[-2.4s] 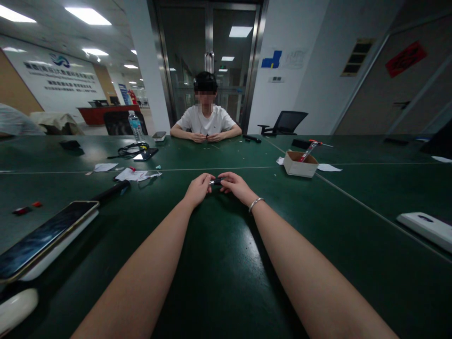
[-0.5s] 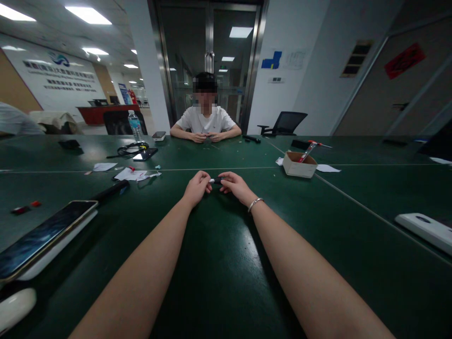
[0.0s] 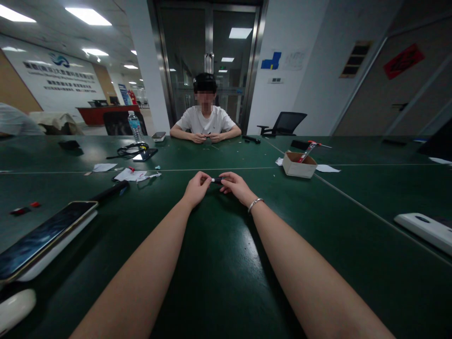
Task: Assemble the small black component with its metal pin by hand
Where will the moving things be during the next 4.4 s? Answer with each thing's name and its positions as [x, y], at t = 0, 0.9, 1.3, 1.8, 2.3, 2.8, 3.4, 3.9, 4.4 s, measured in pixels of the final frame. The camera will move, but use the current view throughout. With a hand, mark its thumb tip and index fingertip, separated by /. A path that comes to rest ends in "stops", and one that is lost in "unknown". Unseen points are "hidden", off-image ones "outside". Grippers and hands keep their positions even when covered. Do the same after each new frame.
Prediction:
left hand: [211, 179]/[209, 180] [211, 178]/[210, 179] [213, 181]/[211, 180] [213, 179]/[211, 182] [211, 177]/[209, 183] [210, 175]/[209, 186] [207, 174]/[207, 190] [205, 175]/[206, 186] [208, 174]/[208, 189]

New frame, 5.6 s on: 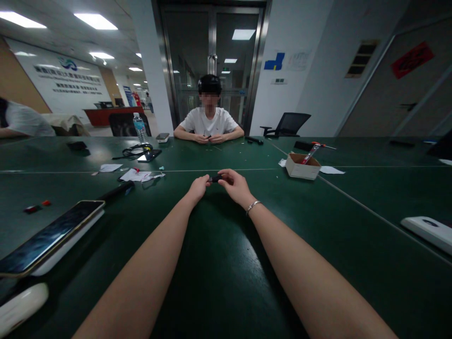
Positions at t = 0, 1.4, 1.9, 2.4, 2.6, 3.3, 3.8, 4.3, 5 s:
left hand: [208, 175]/[211, 183] [212, 177]/[212, 188] [211, 178]/[212, 190] [212, 178]/[212, 191] [212, 178]/[212, 189] [214, 183]/[213, 183] [215, 184]/[214, 184] [215, 186]/[214, 176] [213, 182]/[214, 179]

